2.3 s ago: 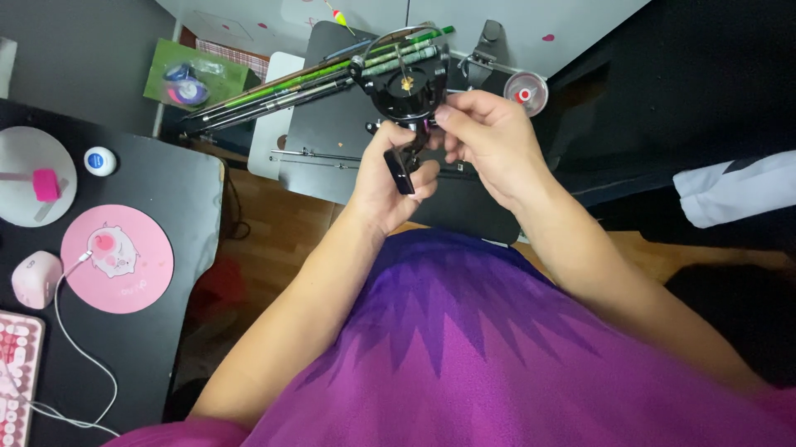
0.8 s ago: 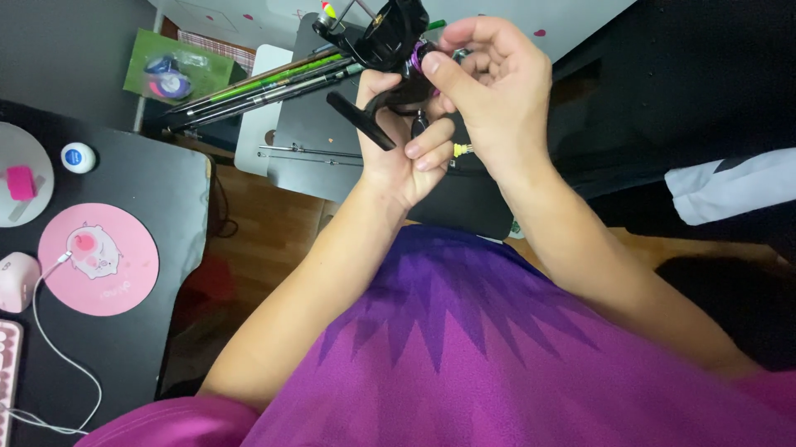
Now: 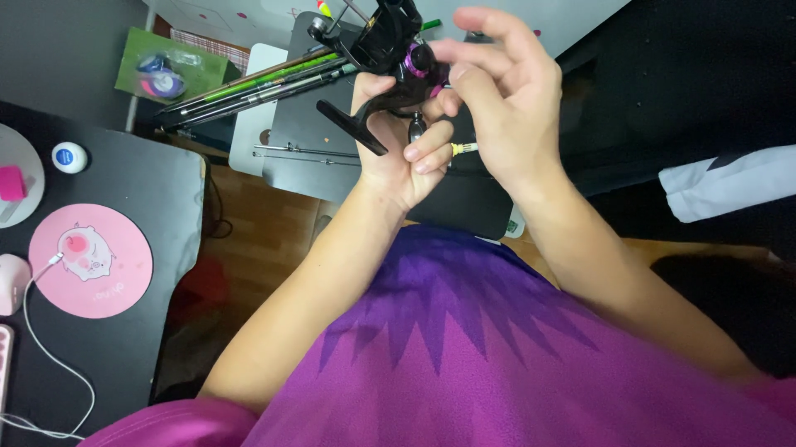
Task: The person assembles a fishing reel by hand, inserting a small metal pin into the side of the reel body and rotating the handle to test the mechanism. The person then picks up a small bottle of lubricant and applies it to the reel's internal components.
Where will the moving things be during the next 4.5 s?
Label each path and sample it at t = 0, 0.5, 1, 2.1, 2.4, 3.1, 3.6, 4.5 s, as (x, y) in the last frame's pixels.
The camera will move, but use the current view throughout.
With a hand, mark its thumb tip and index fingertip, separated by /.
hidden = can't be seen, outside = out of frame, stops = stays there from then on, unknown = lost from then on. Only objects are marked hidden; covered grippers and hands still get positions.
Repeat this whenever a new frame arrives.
black and purple fishing reel: (400, 65) (404, 65) (406, 65) (421, 49) (436, 48) (437, 55) (438, 44) (440, 47)
left hand: (378, 73)/(439, 95) (383, 78)/(440, 83) (390, 76)/(445, 70) (409, 56)/(436, 107) (422, 60)/(437, 109) (427, 64)/(446, 109) (425, 52)/(444, 102) (425, 52)/(439, 106)
right hand: (468, 72)/(471, 25) (474, 75)/(475, 28) (473, 63)/(473, 36) (474, 55)/(468, 56) (475, 56)/(475, 51) (480, 54)/(477, 51) (476, 58)/(476, 40) (480, 54)/(479, 43)

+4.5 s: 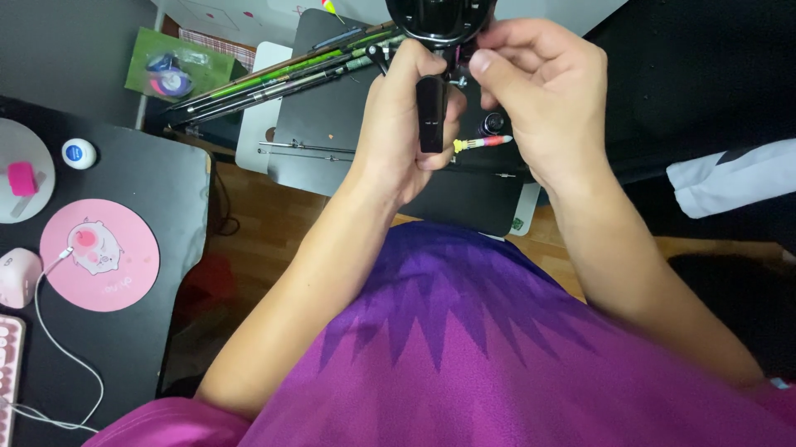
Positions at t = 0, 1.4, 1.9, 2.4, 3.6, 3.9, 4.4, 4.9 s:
black and purple fishing reel: (443, 45) (509, 42) (520, 55) (523, 50) (480, 89) (475, 75) (479, 66) (479, 68)
left hand: (427, 50)/(442, 105) (450, 83)/(443, 44) (457, 83)/(446, 56) (487, 76)/(468, 57) (486, 101)/(452, 141) (469, 86)/(457, 104) (458, 47)/(440, 78) (457, 41)/(434, 78)
right hand: (483, 51)/(482, 40) (561, 30)/(522, 23) (566, 37)/(511, 37) (584, 24)/(544, 16) (498, 90)/(495, 84) (492, 74)/(491, 60) (508, 50)/(497, 41) (502, 50)/(516, 40)

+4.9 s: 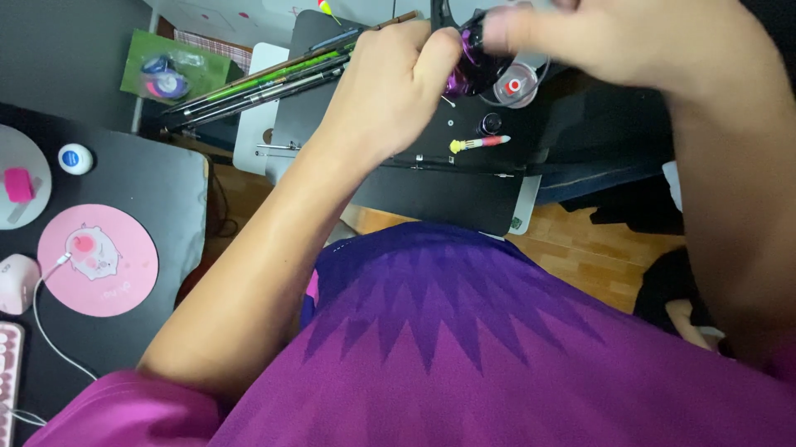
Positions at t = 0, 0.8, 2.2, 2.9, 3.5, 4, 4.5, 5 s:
black and purple fishing reel: (474, 57) (465, 105) (469, 104) (471, 91) (489, 65) (496, 51) (499, 46) (491, 31)
left hand: (451, 31)/(431, 70) (443, 83)/(429, 112) (447, 76)/(437, 109) (451, 61)/(435, 95) (464, 31)/(443, 71) (472, 19)/(446, 55) (472, 8)/(454, 46) outside/(445, 38)
right hand: (496, 39)/(510, 29) (471, 96)/(474, 78) (482, 92)/(481, 72) (486, 72)/(482, 58) (511, 55)/(511, 25) (525, 33)/(524, 17) (527, 30)/(526, 3) (523, 19)/(596, 15)

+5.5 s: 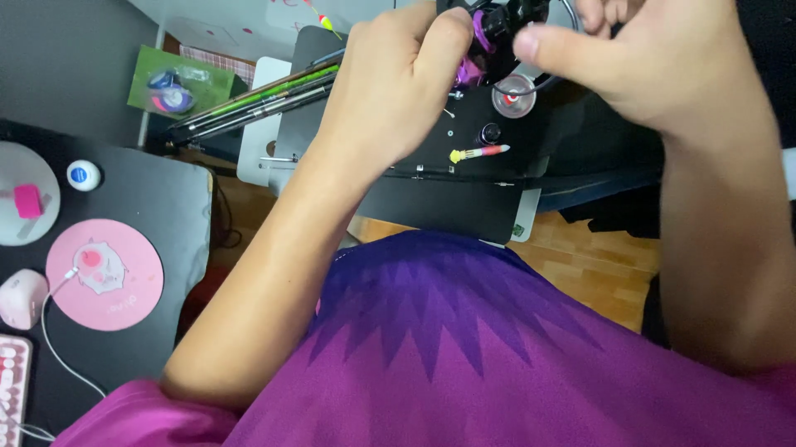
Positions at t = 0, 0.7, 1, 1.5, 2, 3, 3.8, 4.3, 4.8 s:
black and purple fishing reel: (490, 45) (484, 41) (486, 36) (482, 40) (482, 34) (489, 54) (495, 30) (473, 39) (498, 37)
left hand: (459, 11)/(446, 44) (458, 8)/(446, 31) (457, 5)/(445, 32) (456, 2)/(457, 29) outside/(455, 21) (462, 16)/(444, 42) outside/(438, 43) (398, 29)/(411, 55) outside/(444, 50)
right hand: (543, 50)/(604, 47) (526, 8)/(548, 13) (514, 21)/(536, 10) (517, 20)/(579, 25) (526, 14)/(567, 23) (503, 43)/(507, 6) unknown

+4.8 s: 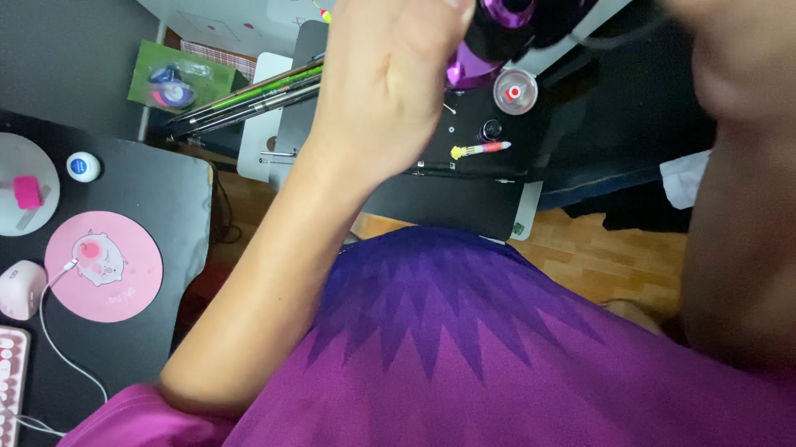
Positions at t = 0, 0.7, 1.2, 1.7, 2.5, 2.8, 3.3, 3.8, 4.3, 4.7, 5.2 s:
black and purple fishing reel: (500, 27) (478, 40) (482, 44) (480, 30) (448, 64) (450, 70) (443, 73) (452, 79) (456, 76) (435, 73) (452, 112)
left hand: outside/(444, 40) (445, 67)/(438, 85) (443, 53)/(426, 47) (431, 42)/(427, 20) outside/(431, 13) outside/(436, 12) (418, 8)/(420, 30) (446, 19)/(430, 23) (442, 15)/(436, 27) (411, 12)/(443, 23) (440, 53)/(439, 35)

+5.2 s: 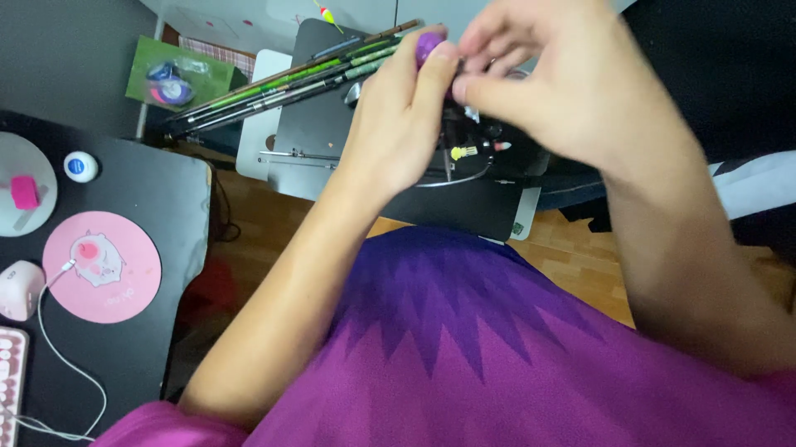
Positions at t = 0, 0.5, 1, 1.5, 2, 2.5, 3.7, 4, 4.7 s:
black and purple fishing reel: (453, 109) (425, 129) (432, 126) (436, 126) (437, 121) (438, 124) (438, 124) (432, 120) (430, 130)
left hand: (442, 48)/(440, 31) (409, 81)/(402, 62) (419, 85)/(409, 61) (424, 80)/(408, 46) (425, 79)/(409, 48) (427, 76)/(410, 50) (423, 76)/(414, 59) (419, 74)/(411, 59) (416, 88)/(407, 70)
right hand: (467, 78)/(466, 61) (428, 102)/(433, 102) (436, 100)/(436, 102) (436, 101)/(437, 93) (440, 106)/(444, 103) (444, 96)/(444, 94) (439, 101)/(440, 94) (439, 93)/(440, 95) (433, 113)/(434, 109)

